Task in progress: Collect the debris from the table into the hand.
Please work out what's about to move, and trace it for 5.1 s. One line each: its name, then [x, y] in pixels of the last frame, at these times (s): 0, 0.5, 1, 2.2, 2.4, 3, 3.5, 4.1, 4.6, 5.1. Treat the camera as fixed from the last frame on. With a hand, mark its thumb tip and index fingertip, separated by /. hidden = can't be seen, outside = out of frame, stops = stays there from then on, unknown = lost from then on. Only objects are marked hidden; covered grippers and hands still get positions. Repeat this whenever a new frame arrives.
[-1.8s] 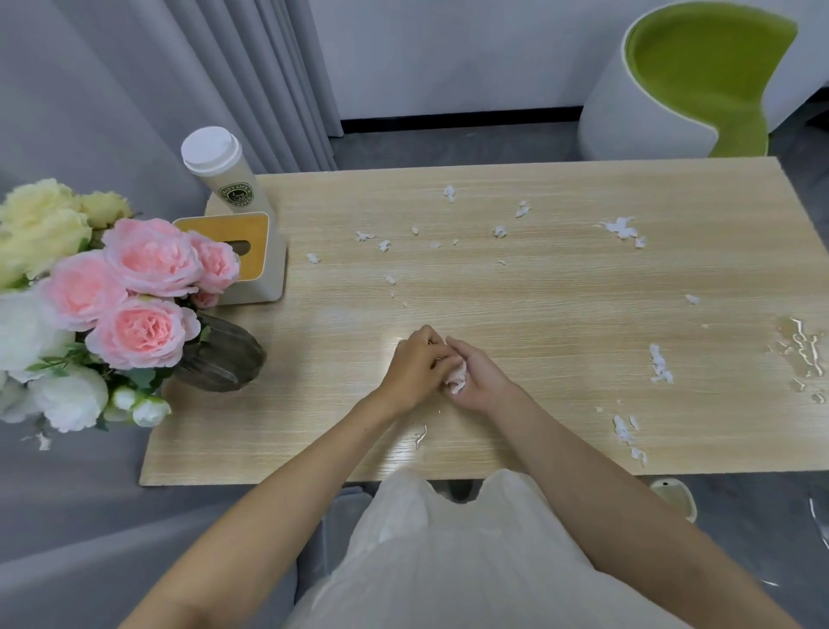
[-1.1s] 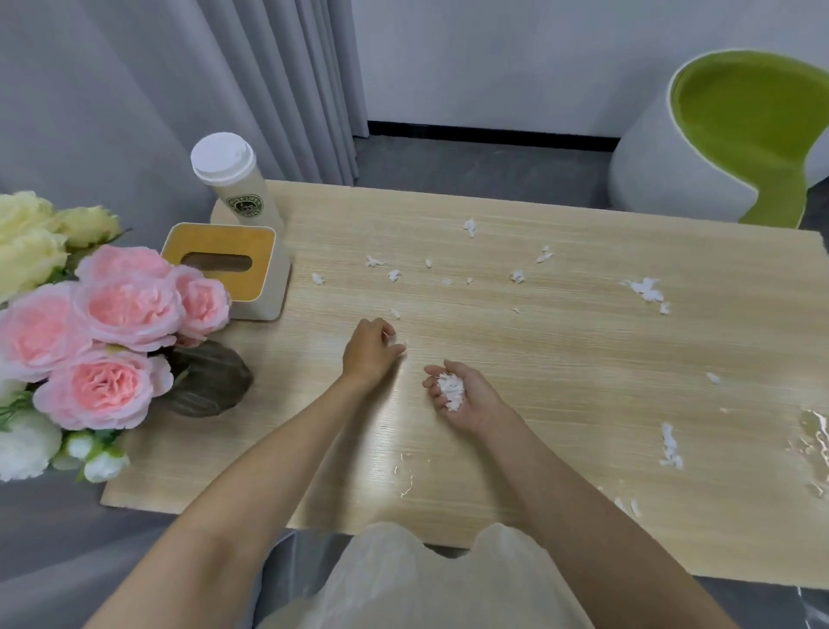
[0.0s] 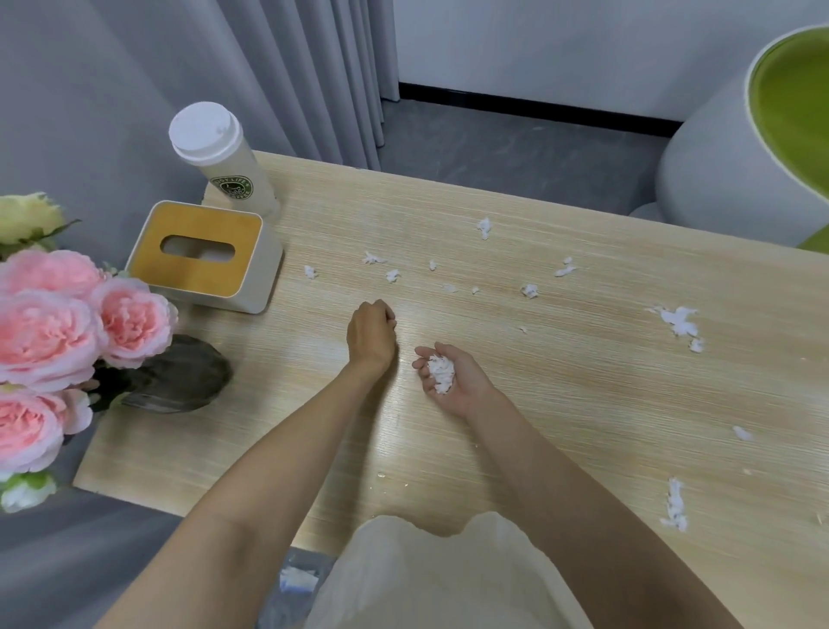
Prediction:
handful of white paper scraps: [440, 372] [433, 363] [416, 356] [423, 338] [430, 342] [454, 344] [475, 343] [487, 351] [489, 357] [474, 372]
left hand: [382, 320]/[389, 322] [424, 345]/[428, 329] [397, 327]/[401, 310] [383, 263]/[371, 258] [397, 274]/[398, 272] [445, 325]/[461, 325] [440, 273]/[448, 271] [456, 292]/[454, 282] [443, 294]/[447, 293] [465, 354]/[475, 355]
right hand: [432, 347]/[416, 354] [429, 332]/[412, 338] [403, 327]/[387, 336] [414, 312]/[399, 323] [421, 316]/[406, 325] [446, 308]/[431, 310] [467, 316]/[455, 321] [479, 326]/[468, 330] [483, 330]/[471, 335] [461, 337]/[456, 346]

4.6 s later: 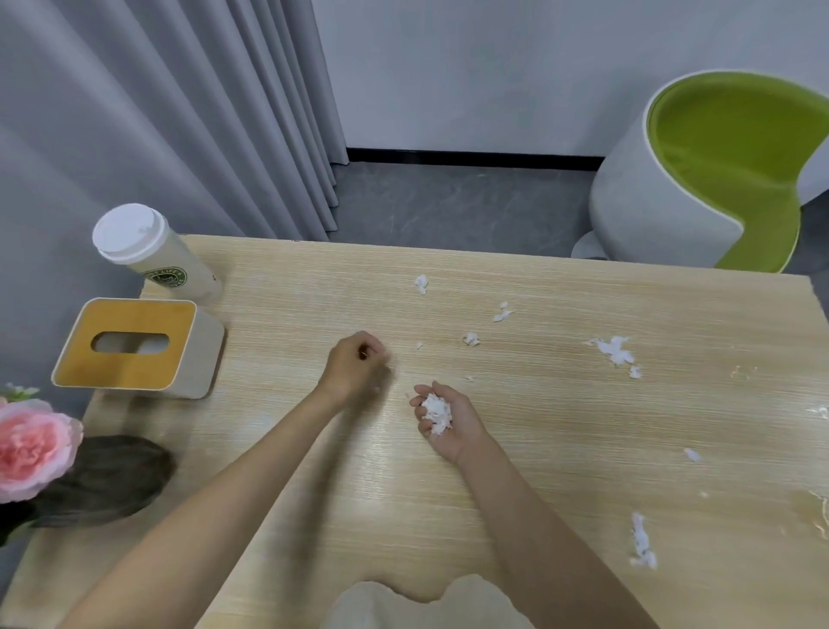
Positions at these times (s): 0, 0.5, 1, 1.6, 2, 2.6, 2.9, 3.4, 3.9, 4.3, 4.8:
handful of white paper scraps: [437, 412] [422, 431] [440, 409] [454, 391] [456, 397] [457, 425] [451, 456] [489, 456] [546, 417] [560, 400] [558, 397]
small white paper scrap: [421, 283] [421, 283] [421, 283] [416, 311] [412, 332] hidden hidden hidden hidden hidden hidden
left hand: [383, 356]/[385, 356] [407, 415]/[418, 415] [425, 376]/[439, 378] [418, 285]/[427, 282] [421, 350]/[420, 334] [424, 374]/[427, 376] [441, 449]/[443, 451] [481, 433]/[487, 439] [507, 319]/[500, 318] [514, 313]/[500, 315] [494, 318]/[497, 308]
right hand: [428, 386]/[416, 393] [405, 397]/[400, 408] [427, 377]/[419, 382] [445, 362]/[433, 373] [447, 367]/[433, 377] [452, 394]/[436, 402] [444, 414]/[430, 422] [472, 417]/[464, 420] [531, 386]/[522, 396] [546, 372]/[536, 379] [543, 368]/[533, 376]

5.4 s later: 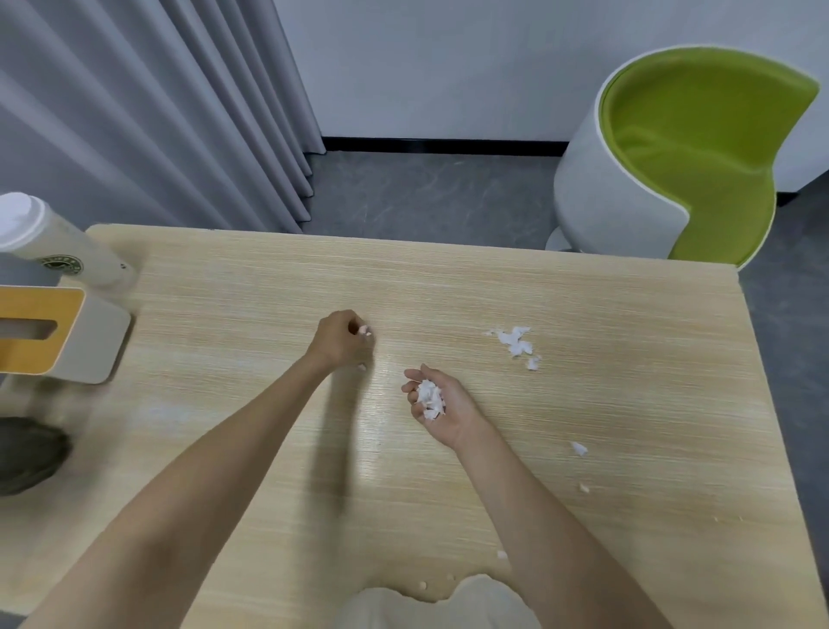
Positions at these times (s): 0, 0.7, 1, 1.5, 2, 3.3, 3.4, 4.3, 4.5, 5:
handful of white paper scraps: [430, 398] [406, 418] [410, 415] [420, 419] [403, 461] outside outside outside outside outside
left hand: [363, 332]/[363, 336] [393, 399]/[402, 395] [359, 368]/[370, 365] [361, 367]/[362, 369] [381, 445]/[388, 446] [419, 587]/[422, 579] [421, 582]/[423, 576] outside outside [470, 620]/outside
right hand: [419, 369]/[405, 378] [391, 380]/[380, 392] [397, 380]/[385, 392] [407, 382]/[399, 397] [397, 420]/[380, 434] outside outside outside outside outside

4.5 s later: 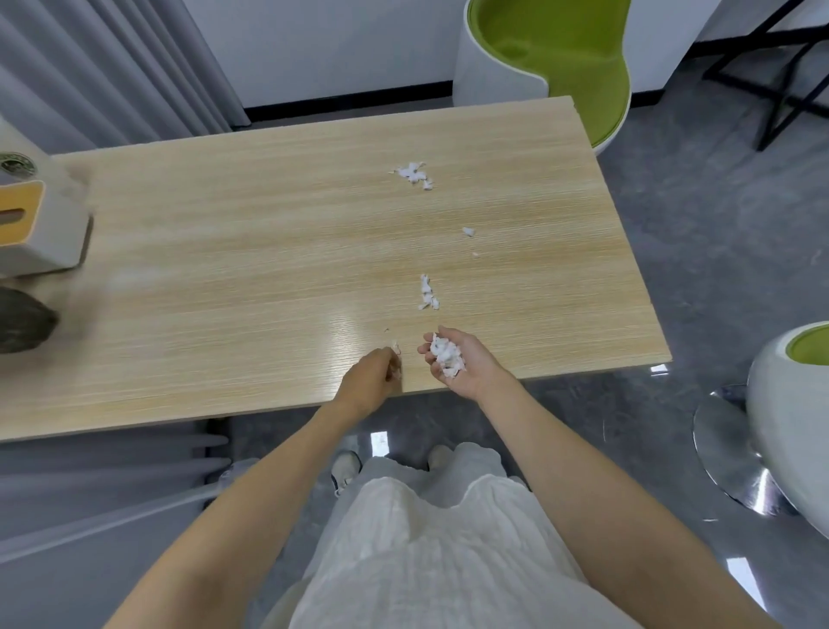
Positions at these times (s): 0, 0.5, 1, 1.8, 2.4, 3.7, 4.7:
handful of white paper scraps: [447, 355] [456, 358] [459, 354] [465, 315] [482, 288] [490, 299] [465, 284]
left hand: [396, 379]/[395, 374] [400, 344]/[398, 349] [382, 332]/[387, 338] [447, 296]/[461, 287] [420, 277]/[424, 270] [427, 304]/[434, 305] [414, 244]/[414, 241]
right hand: [436, 330]/[424, 341] [445, 333]/[434, 344] [450, 331]/[438, 341] [447, 281]/[437, 292] [474, 263]/[463, 271] [485, 275]/[473, 281] [459, 259]/[444, 268]

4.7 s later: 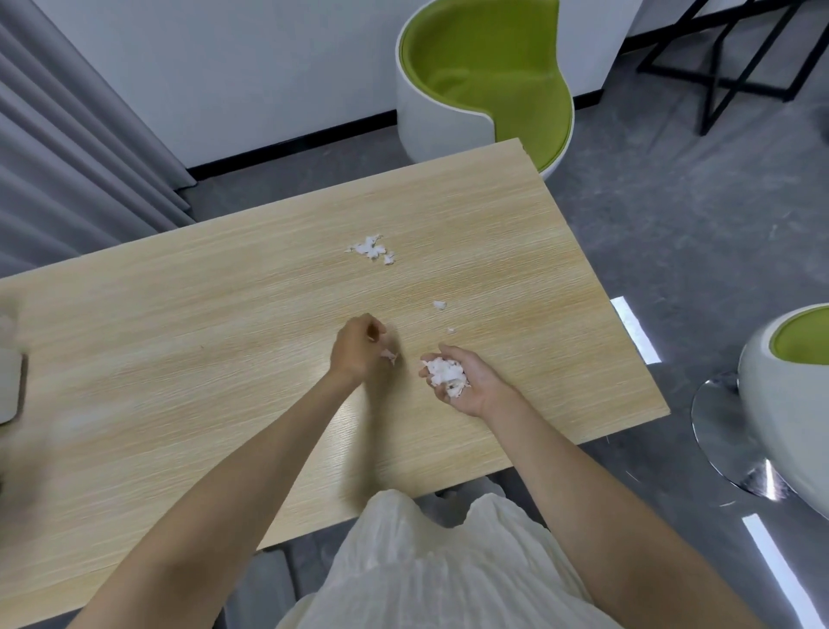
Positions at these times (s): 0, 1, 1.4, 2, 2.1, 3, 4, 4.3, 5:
handful of white paper scraps: [446, 375] [497, 374] [492, 365] [454, 334] [445, 326] [417, 301] [408, 301] [405, 298] [398, 296]
large clump of white paper scraps: [370, 248] [370, 248] [370, 248] [370, 248] [370, 248] [379, 247] [399, 280] hidden hidden
left hand: [384, 338]/[384, 334] [440, 327]/[447, 332] [445, 306]/[446, 310] [445, 318]/[452, 317] [431, 305]/[443, 307] [369, 242]/[374, 241] [402, 283]/[405, 279] [387, 281]/[401, 275] [342, 251]/[343, 249]
right hand: [435, 348]/[421, 362] [493, 345]/[476, 354] [492, 339]/[474, 347] [454, 297]/[434, 305] [441, 294]/[427, 299] [413, 280]/[396, 287] [411, 264]/[386, 272] [401, 265]/[382, 277] [381, 280]/[377, 283]

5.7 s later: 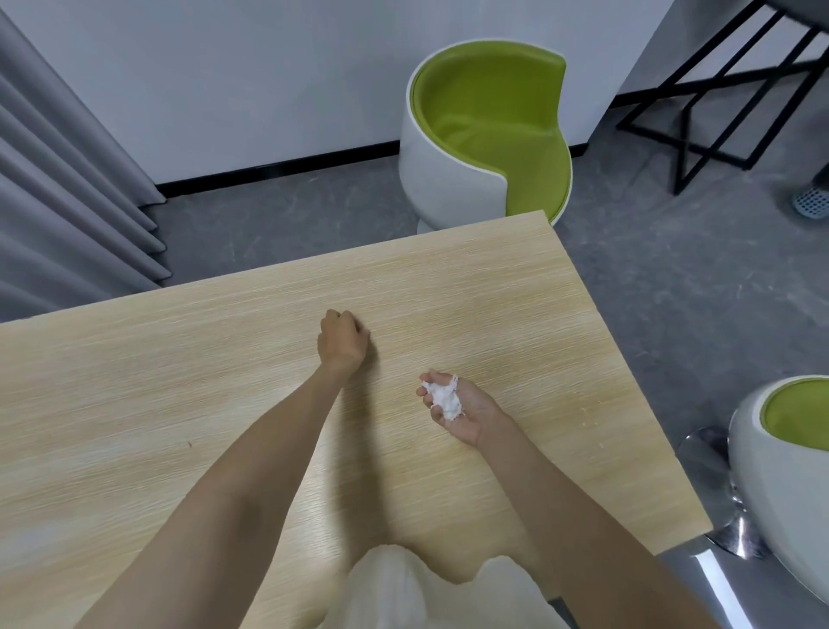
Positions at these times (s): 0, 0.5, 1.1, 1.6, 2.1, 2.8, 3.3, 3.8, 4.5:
handful of white paper scraps: [444, 397] [434, 406] [385, 566] [256, 542] [270, 472] [272, 464] [480, 533] outside outside
left hand: [361, 328]/[357, 331] [384, 367]/[390, 359] [380, 550]/[377, 557] [237, 537]/[228, 546] [186, 446]/[176, 447] [226, 427]/[223, 443] [485, 531]/[484, 541] outside outside/[657, 628]
right hand: [427, 372]/[422, 382] [418, 383]/[411, 393] [352, 529]/[352, 553] [217, 514]/[206, 529] [254, 446]/[240, 464] [254, 437]/[244, 451] [467, 492]/[460, 509] [737, 619]/outside [647, 618]/[638, 620]

